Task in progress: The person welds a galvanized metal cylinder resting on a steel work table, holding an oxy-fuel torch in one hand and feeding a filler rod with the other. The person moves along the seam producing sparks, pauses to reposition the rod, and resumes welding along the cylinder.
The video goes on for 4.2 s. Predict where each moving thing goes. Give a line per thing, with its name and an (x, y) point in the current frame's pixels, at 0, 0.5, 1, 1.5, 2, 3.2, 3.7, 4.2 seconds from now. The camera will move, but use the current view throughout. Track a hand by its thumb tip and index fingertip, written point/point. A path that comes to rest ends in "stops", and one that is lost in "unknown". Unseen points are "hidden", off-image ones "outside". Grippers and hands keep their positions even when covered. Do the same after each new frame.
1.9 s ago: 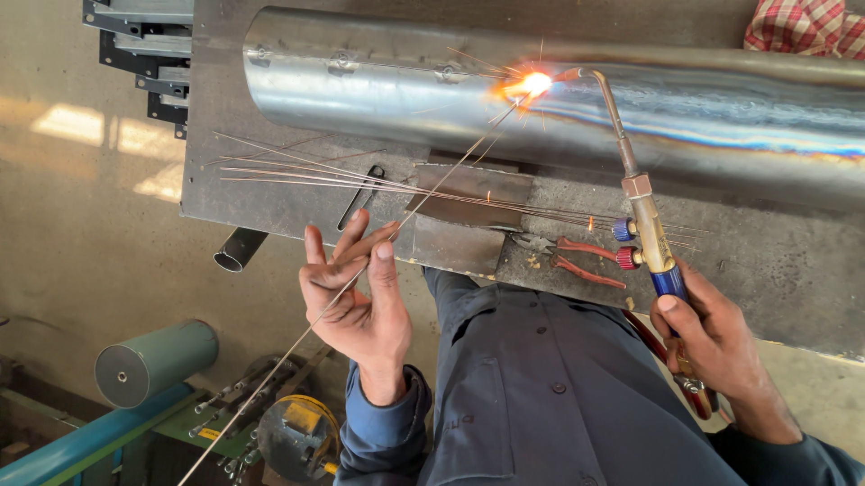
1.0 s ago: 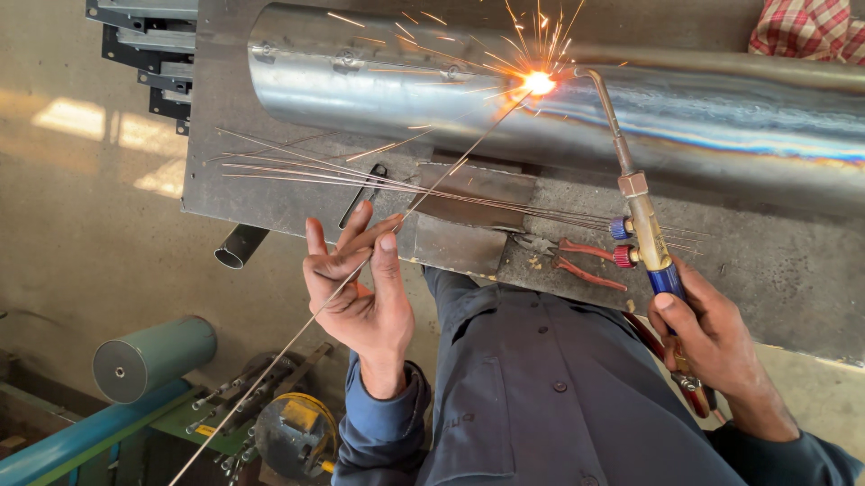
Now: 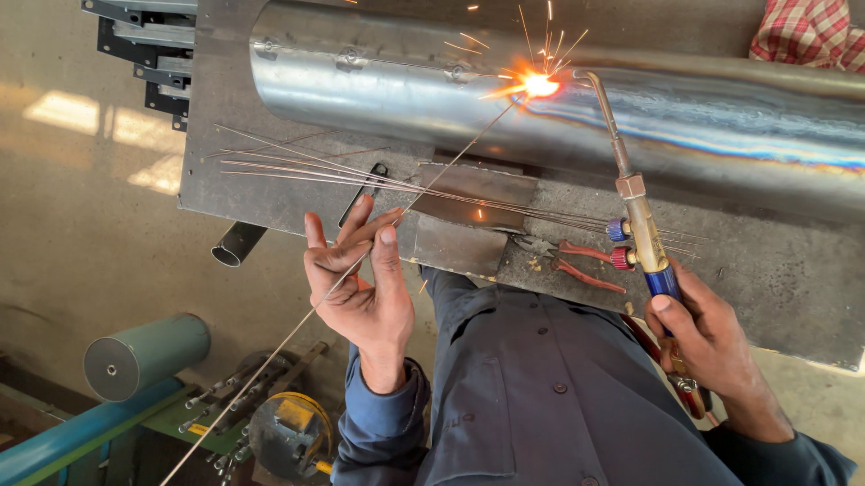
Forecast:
thin metal filler rod: (339, 282) (339, 281) (336, 280) (337, 272) (327, 273) (332, 269) stops
left hand: (389, 230)/(368, 247) (388, 226)/(366, 244) (388, 221)/(367, 240) (385, 218)/(364, 237) (370, 230)/(346, 249) (376, 223)/(355, 239) (375, 219)/(355, 237) (375, 215)/(353, 233)

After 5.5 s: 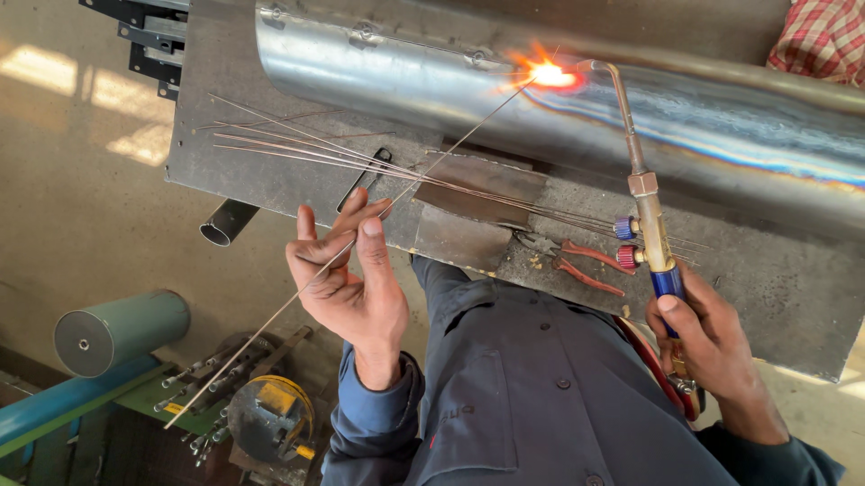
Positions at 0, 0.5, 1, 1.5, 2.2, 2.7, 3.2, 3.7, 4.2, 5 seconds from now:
thin metal filler rod: (346, 247) (346, 244) (349, 241) (345, 242) (344, 236) (341, 235) (346, 233) (345, 230) (343, 228) (345, 222)
left hand: (375, 218)/(350, 237) (377, 211)/(355, 230) (380, 208)/(356, 225) (379, 205)/(356, 222) (376, 199)/(356, 215) (374, 197)/(358, 213) (381, 197)/(359, 212) (380, 193)/(358, 211) (378, 191)/(360, 207) (376, 188)/(366, 199)

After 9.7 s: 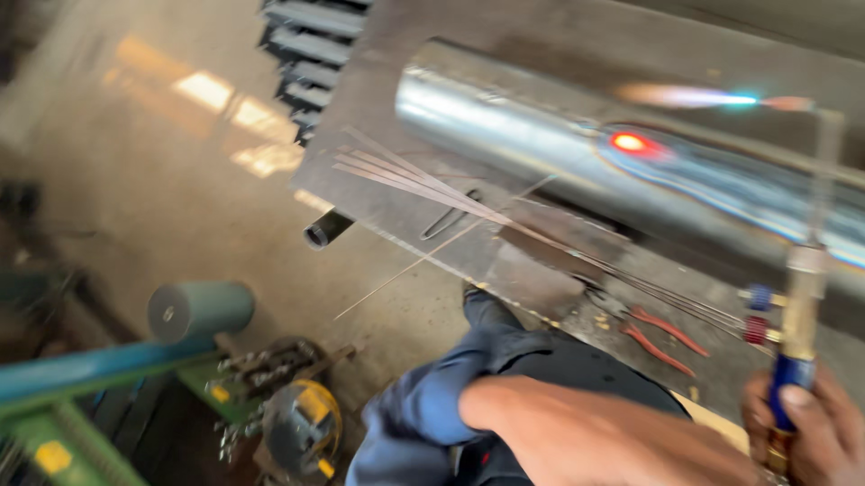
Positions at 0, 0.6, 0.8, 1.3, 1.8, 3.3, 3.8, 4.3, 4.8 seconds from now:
oxy-fuel torch with blue handle: (802, 311) (709, 290) (704, 290) (708, 296) (701, 296) (698, 292) stops
thin metal filler rod: (445, 244) (462, 247) (470, 241) (465, 234) (462, 232) (461, 224) stops
left hand: outside (465, 250)/(463, 230) (460, 250)/(465, 241) (434, 253)/(413, 268) (433, 248)/(410, 262) (435, 237)/(415, 250) (438, 236)/(419, 247) stops
right hand: (791, 394)/(766, 407) (717, 362)/(716, 315) (713, 360)/(714, 313) (716, 367)/(713, 319) (706, 367)/(700, 319) (703, 363)/(702, 313) stops

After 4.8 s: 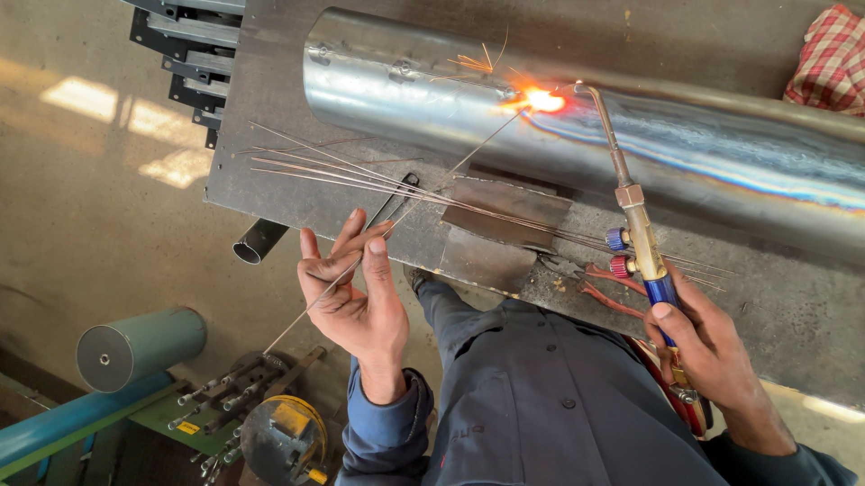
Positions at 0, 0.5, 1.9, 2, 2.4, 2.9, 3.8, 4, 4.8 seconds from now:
thin metal filler rod: (391, 229) (391, 228) (388, 224) (388, 228) (387, 224) (385, 221) (387, 215) stops
left hand: (378, 239)/(359, 255) (378, 236)/(359, 252) (368, 241)/(352, 256) (373, 241)/(358, 255) (373, 236)/(362, 248) (371, 233)/(356, 246) (371, 228)/(361, 241) (372, 226)/(359, 241) (371, 225)/(366, 236)

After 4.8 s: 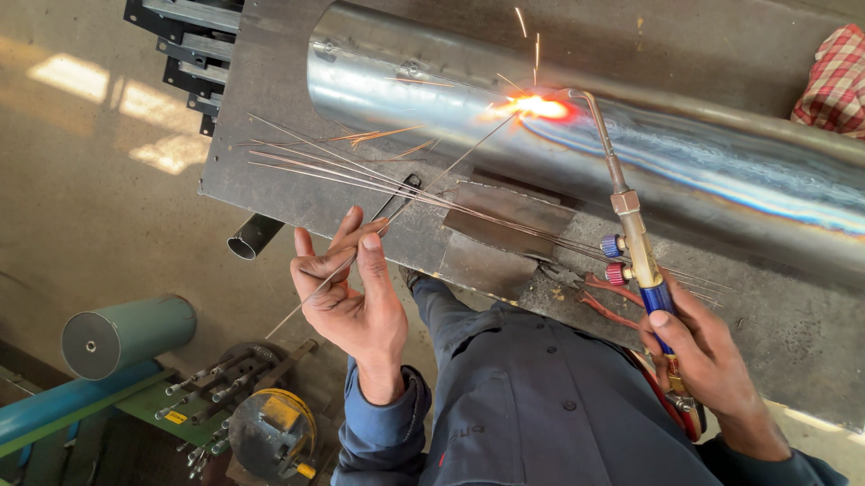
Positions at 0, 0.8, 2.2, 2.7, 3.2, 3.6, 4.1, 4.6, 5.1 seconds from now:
left hand: (374, 235)/(368, 246) (378, 231)/(363, 248) (380, 223)/(371, 233) (379, 221)/(378, 227) (377, 220)/(379, 227) (369, 228)/(363, 234) (377, 226)/(370, 237) (377, 222)/(374, 231) (377, 221)/(372, 229)

